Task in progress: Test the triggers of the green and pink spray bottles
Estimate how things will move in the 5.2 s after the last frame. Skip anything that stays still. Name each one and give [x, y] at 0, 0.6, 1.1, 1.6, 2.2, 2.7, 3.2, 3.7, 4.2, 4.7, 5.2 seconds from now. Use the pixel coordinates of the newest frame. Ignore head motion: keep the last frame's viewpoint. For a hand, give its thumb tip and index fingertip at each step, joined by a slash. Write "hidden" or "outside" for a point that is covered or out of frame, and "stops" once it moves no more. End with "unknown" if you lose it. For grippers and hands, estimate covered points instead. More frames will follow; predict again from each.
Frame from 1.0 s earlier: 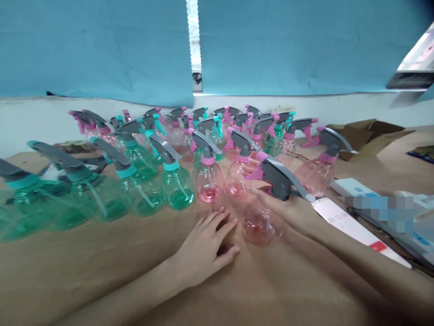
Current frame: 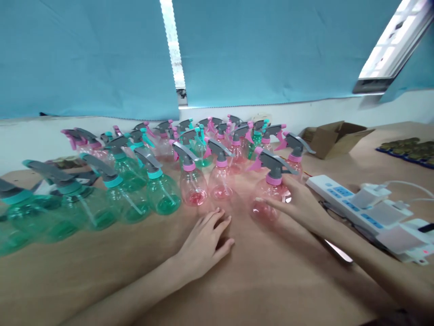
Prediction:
pink spray bottle: [270, 190] [252, 172] [250, 170] stops
pink spray bottle: [292, 161] [292, 161] [292, 161] [292, 161] [288, 164] [292, 190] [258, 208] [229, 226] [205, 224] [206, 225] hidden
left hand: [231, 241]/[231, 220] [244, 233]/[245, 215] [234, 222]/[240, 214] [234, 221]/[239, 216] [252, 221]/[258, 219] [269, 223]/[254, 188] [263, 241]/[253, 198] [243, 274]/[235, 212] [200, 266]/[200, 221] [200, 259]/[201, 225] [198, 251]/[202, 226]
right hand: [261, 198]/[279, 194] [244, 175]/[257, 171] [243, 174]/[251, 167] [252, 179]/[256, 162] [276, 173]/[287, 158] [278, 209]/[284, 184] [255, 235]/[251, 198] [215, 219]/[214, 203] [204, 213]/[216, 220] [204, 211]/[219, 220] unknown

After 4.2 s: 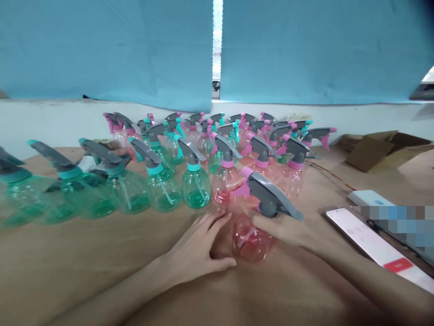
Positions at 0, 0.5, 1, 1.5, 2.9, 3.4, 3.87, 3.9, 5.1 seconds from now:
left hand: [232, 265]/[232, 217] [232, 258]/[232, 222] [230, 248]/[233, 223] stops

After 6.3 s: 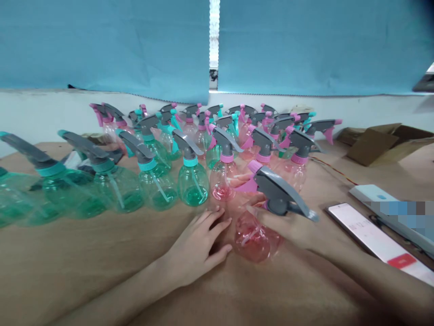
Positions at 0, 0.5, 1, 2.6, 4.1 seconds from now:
right hand: [253, 208]/[254, 215] [246, 206]/[251, 215] [249, 204]/[245, 208] [257, 210]/[256, 211] [252, 208]/[251, 208]

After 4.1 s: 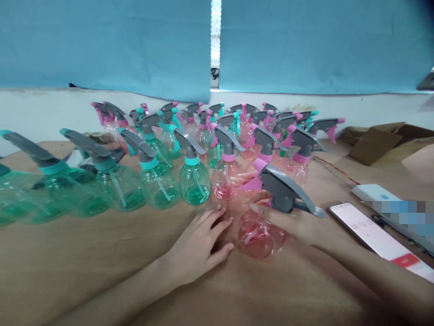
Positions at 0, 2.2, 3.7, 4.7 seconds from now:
pink spray bottle: [266, 221] [267, 221] [380, 166] [328, 167]
left hand: [231, 247]/[233, 221] [231, 246]/[233, 222] [275, 241]/[277, 221] [296, 236]/[296, 217]
right hand: [254, 207]/[253, 207] [252, 203]/[251, 207] [357, 176]/[361, 167] [317, 173]/[320, 156]

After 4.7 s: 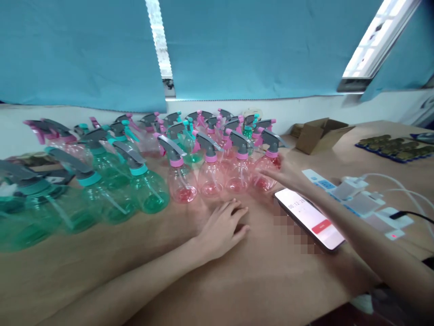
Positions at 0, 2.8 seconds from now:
left hand: [247, 228]/[247, 211] outside
right hand: [259, 170]/[263, 155] outside

